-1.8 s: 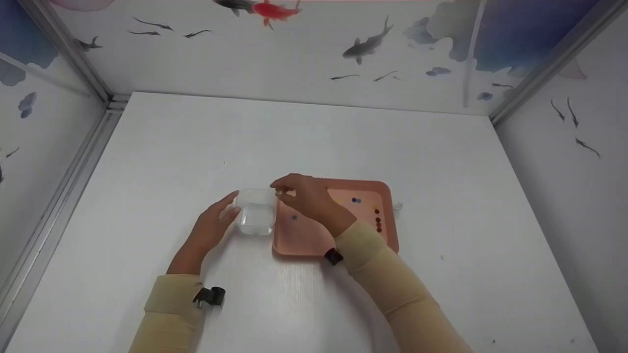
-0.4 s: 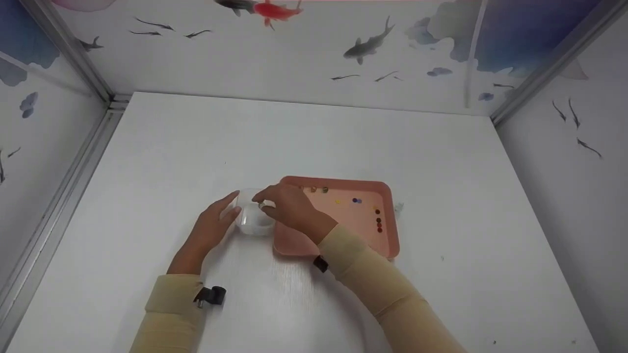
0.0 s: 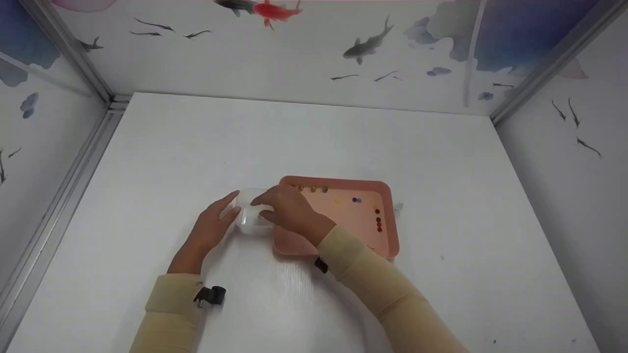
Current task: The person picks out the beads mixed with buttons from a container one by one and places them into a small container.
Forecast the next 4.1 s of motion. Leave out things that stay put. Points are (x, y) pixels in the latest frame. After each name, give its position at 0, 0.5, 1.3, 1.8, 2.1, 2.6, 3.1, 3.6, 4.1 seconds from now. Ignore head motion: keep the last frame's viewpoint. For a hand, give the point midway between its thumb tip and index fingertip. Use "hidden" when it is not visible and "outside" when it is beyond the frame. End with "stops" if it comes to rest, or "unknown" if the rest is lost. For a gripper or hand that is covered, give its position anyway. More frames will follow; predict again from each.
right hand: (262, 208) (262, 207) (273, 202) (286, 202) (293, 200) (302, 194) (312, 192) (317, 191) (320, 190)

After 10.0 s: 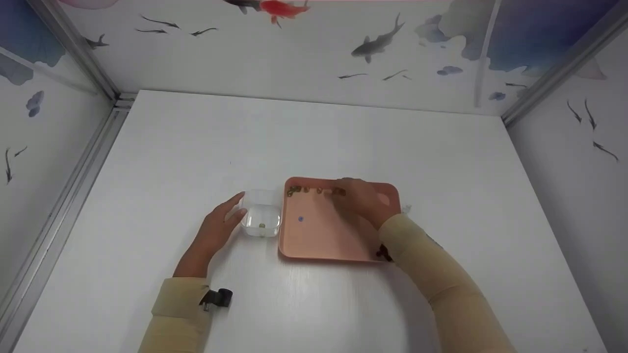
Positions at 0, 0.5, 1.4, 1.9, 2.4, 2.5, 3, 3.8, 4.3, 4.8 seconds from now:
olive-green translucent bead: (332, 191) (332, 188) (336, 179) (336, 176) (334, 174) (333, 173) (331, 171) (322, 174) (311, 179) (297, 185)
right hand: (337, 192) (336, 189) (336, 180) (337, 177) (336, 173) (336, 172) (333, 168) (325, 170) (315, 175) (301, 182)

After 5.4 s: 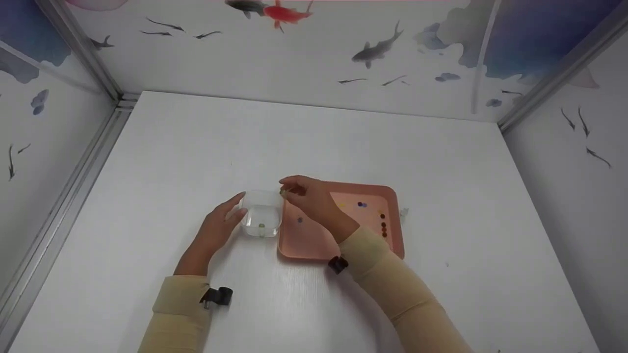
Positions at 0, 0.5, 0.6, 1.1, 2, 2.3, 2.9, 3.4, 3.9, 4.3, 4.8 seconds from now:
olive-green translucent bead: (284, 191) (276, 195) (275, 196) (269, 202) (268, 207) hidden hidden hidden (277, 220) stops
right hand: (287, 190) (278, 194) (278, 195) (271, 201) (270, 207) (271, 206) (272, 204) (276, 202) (288, 199) (297, 197) (303, 193)

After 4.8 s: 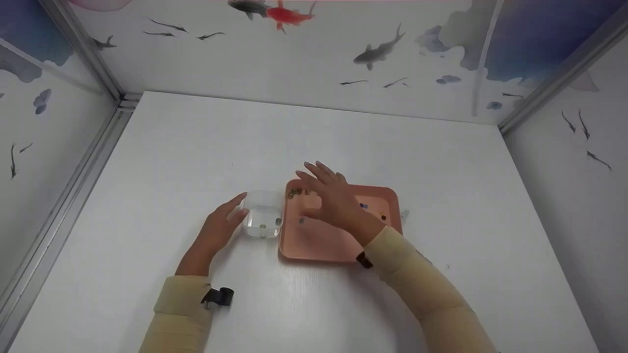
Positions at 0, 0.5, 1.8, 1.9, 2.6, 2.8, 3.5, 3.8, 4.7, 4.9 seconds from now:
right hand: (305, 194) (312, 189) (321, 179) (322, 178) (326, 177) (326, 178) (326, 179) (327, 181) (326, 189) (326, 190)

